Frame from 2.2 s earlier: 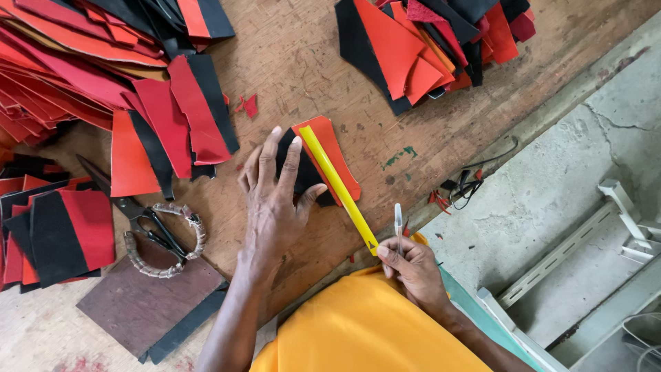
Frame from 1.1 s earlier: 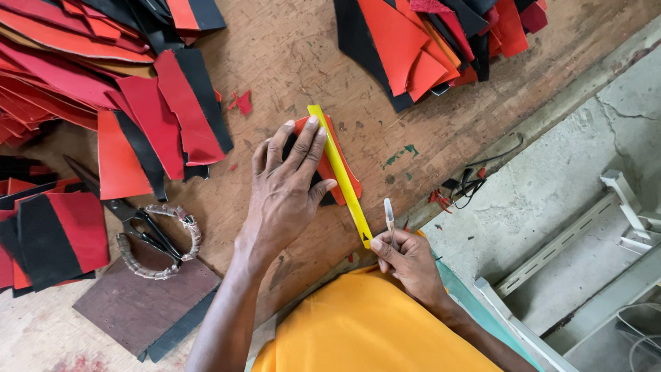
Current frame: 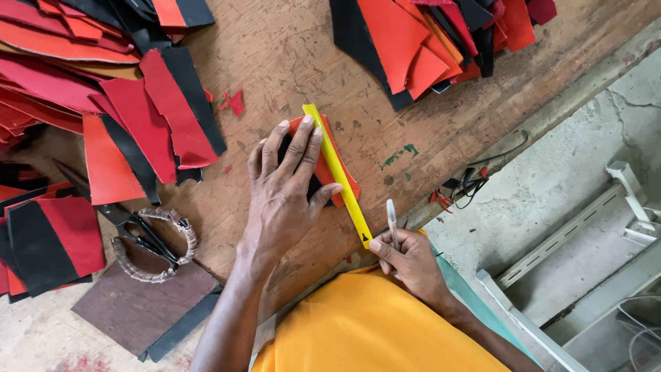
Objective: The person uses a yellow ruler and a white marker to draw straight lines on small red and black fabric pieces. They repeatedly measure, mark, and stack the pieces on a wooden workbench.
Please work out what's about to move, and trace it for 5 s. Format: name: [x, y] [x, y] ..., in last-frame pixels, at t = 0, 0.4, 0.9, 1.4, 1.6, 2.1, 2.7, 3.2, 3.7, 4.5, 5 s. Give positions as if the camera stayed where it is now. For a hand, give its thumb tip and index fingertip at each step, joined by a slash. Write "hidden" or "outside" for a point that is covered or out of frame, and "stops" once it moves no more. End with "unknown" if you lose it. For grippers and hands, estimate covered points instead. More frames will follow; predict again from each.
white marker pen: [393, 229] [396, 228] [397, 228] [399, 227] [401, 228] [401, 230] [401, 231] [398, 230] [403, 226] [490, 218] [422, 193]
left hand: [339, 189]/[315, 130] [340, 189]/[316, 129] [340, 188]/[320, 129] [340, 190]/[321, 122] [339, 198]/[331, 129] [341, 194]/[315, 129] stops
right hand: [373, 243]/[371, 249] [375, 242]/[373, 248] [375, 241]/[375, 248] [374, 242]/[376, 247] [376, 242]/[377, 247] [378, 243]/[378, 247] [377, 243]/[378, 248] [375, 245]/[375, 251] [378, 242]/[378, 248] [448, 223]/[422, 218] [373, 199]/[379, 190]

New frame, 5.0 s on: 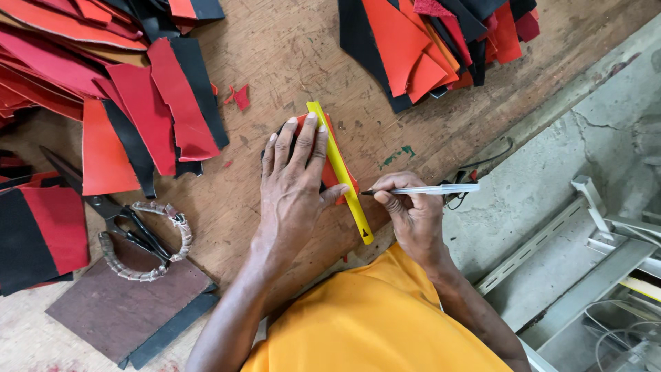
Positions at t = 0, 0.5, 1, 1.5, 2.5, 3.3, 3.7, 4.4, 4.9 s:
yellow ruler: [341, 173] [342, 173] [343, 174] [345, 173] [345, 171] [447, 109] [471, 108] [442, 129] [392, 140]
white marker pen: [421, 190] [410, 177] [386, 98] [382, 75] [417, 186] [497, 203] [512, 202] [476, 209] [435, 203]
orange-red and black fabric piece: [327, 168] [334, 169] [336, 169] [338, 167] [333, 162] [321, 156] [316, 162] [311, 149] [311, 149]
left hand: [346, 190]/[321, 127] [346, 189]/[321, 125] [346, 191]/[320, 127] [347, 190]/[321, 127] [347, 192]/[321, 127] [294, 202]/[265, 185] [282, 140]/[297, 122] [237, 140]/[238, 122] [194, 148]/[200, 128]
right hand: [376, 195]/[380, 188] [363, 184]/[370, 180] [339, 115]/[345, 116] [334, 94]/[340, 93] [372, 195]/[378, 197] [465, 218]/[452, 218] [479, 215]/[465, 214] [446, 223]/[433, 222] [415, 220]/[405, 223]

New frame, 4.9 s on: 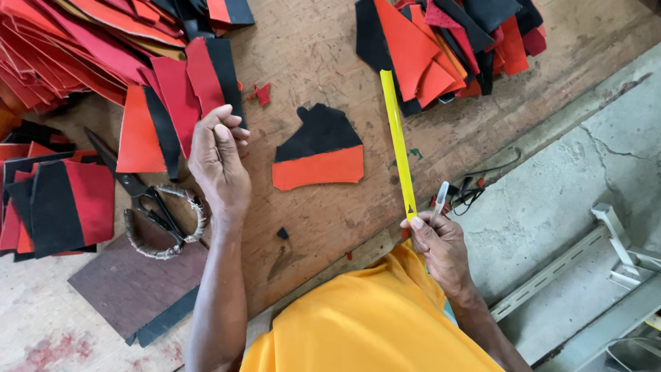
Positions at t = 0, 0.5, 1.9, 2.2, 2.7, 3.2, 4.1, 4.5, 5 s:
yellow ruler: [399, 147] [393, 147] [389, 122] stops
white marker pen: [437, 209] [444, 215] [441, 187] [348, 131] [323, 117] [344, 84] [331, 170] [427, 238] [385, 260]
orange-red and black fabric piece: [319, 151] [319, 151] [324, 168] [310, 163] [306, 160] [307, 137] [310, 200] stops
brown rectangular board: [142, 281] [142, 281] [142, 281] [142, 281] [166, 289] [214, 292] [295, 189] stops
left hand: [222, 126]/[229, 111] [231, 121]/[233, 112] [281, 157]/[282, 130] [170, 242]/[156, 211] [142, 285]/[96, 279] [169, 291]/[154, 261] [282, 188]/[270, 159] [282, 187]/[270, 153] [281, 186]/[273, 160]
right hand: [417, 224]/[407, 227] [415, 221]/[406, 226] [414, 199]/[424, 206] [336, 185]/[353, 133] [322, 165]/[334, 134] [344, 119]/[339, 113] [338, 182]/[341, 174] [408, 223]/[402, 220] [383, 247]/[364, 226]

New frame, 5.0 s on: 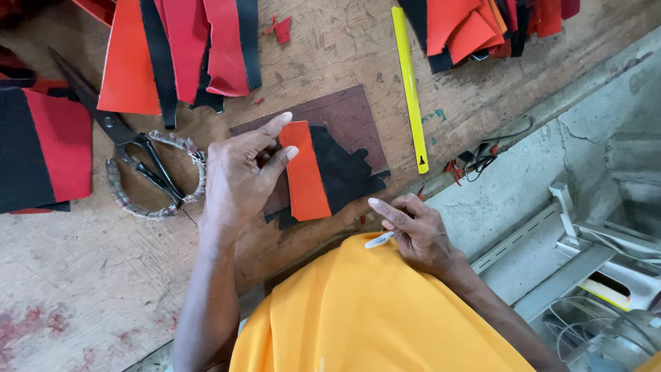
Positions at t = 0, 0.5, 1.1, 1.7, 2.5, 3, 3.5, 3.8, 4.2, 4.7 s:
white marker pen: [390, 236] [383, 236] [379, 234] [379, 234] [380, 232] [408, 148] [397, 154] [396, 155] [350, 181] [431, 142]
orange-red and black fabric piece: [321, 170] [323, 174] [322, 177] [323, 176] [323, 182] [325, 133] [322, 131] [319, 142] [267, 175] [333, 120]
brown rectangular board: [310, 153] [310, 153] [310, 153] [310, 153] [310, 153] [310, 153] [310, 153] [314, 173] [262, 206] [242, 210]
left hand: [291, 151]/[284, 119] [296, 158]/[290, 117] [297, 166]/[290, 120] [296, 171]/[284, 124] [300, 152]/[286, 140] [307, 172]/[288, 136] [293, 171]/[240, 114] [286, 168]/[246, 130] [212, 182]/[189, 160] [284, 132]/[274, 121]
right hand: [386, 221]/[374, 201] [377, 223]/[366, 201] [376, 222]/[364, 201] [377, 222]/[364, 202] [379, 221]/[367, 198] [381, 183]/[380, 156] [381, 189]/[382, 156] [386, 194]/[379, 166] [349, 217]/[339, 192] [399, 173]/[432, 163]

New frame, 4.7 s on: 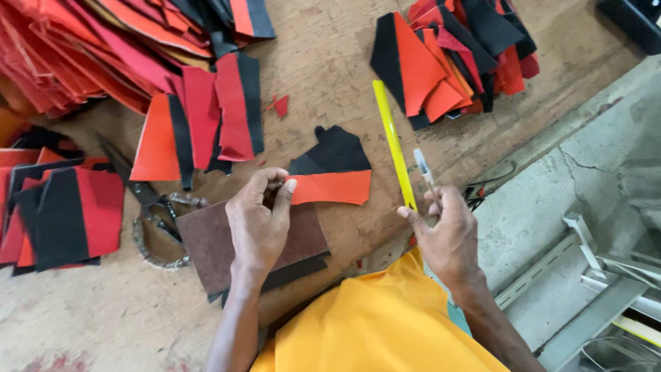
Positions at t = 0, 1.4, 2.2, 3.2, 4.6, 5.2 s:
yellow ruler: [396, 148] [410, 155] [380, 173] [375, 172] [376, 165] [366, 160]
white marker pen: [429, 180] [440, 195] [400, 229] [393, 226] [472, 198] [424, 167]
orange-red and black fabric piece: [333, 169] [350, 152] [350, 151] [351, 152] [342, 148] [335, 145]
left hand: [292, 183]/[283, 174] [337, 192]/[342, 151] [352, 178]/[366, 143] [335, 177]/[368, 142] [368, 183]/[363, 139] [365, 186]/[358, 138]
right hand: [401, 210]/[431, 199] [418, 219]/[431, 215] [380, 247]/[387, 241] [372, 253]/[376, 247] [437, 195]/[421, 191] [384, 168]/[388, 167]

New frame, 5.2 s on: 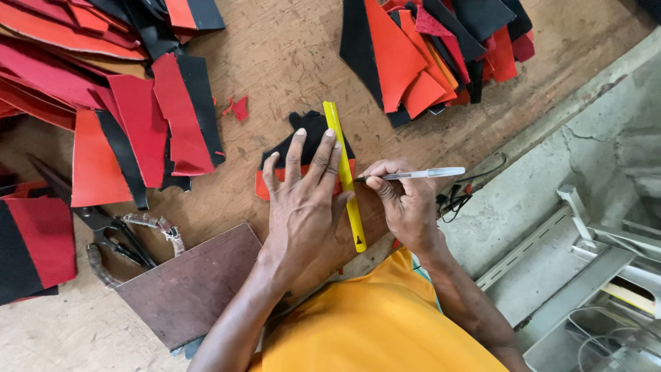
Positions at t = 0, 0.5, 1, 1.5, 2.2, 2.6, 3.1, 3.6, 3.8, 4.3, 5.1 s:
yellow ruler: [345, 177] [342, 176] [339, 176] [341, 180] [368, 146] [373, 136] [374, 139] [375, 151] [371, 146] [366, 152] [355, 174]
white marker pen: [411, 175] [408, 173] [401, 141] [397, 118] [374, 173] [389, 164] [387, 169] [379, 186] [376, 191] [376, 198] [366, 204]
orange-red and black fabric piece: [311, 155] [307, 155] [305, 155] [306, 160] [311, 165] [310, 167] [301, 152] [293, 143] [291, 140] [291, 137] [292, 134]
left hand: [349, 197]/[336, 145] [344, 194]/[334, 142] [341, 197]/[330, 143] [345, 197]/[332, 145] [306, 194]/[265, 160] [304, 195]/[267, 154] [274, 162]/[257, 150] [263, 156]/[245, 140] [255, 149]/[244, 136] stops
right hand: [367, 180]/[372, 176] [364, 178]/[371, 173] [357, 148]/[362, 147] [354, 129]/[359, 127] [370, 191]/[389, 196] [381, 183]/[405, 180] [385, 188]/[395, 169] [376, 203]/[392, 177] [384, 196]/[391, 167] [377, 209]/[383, 178] [372, 219]/[371, 184]

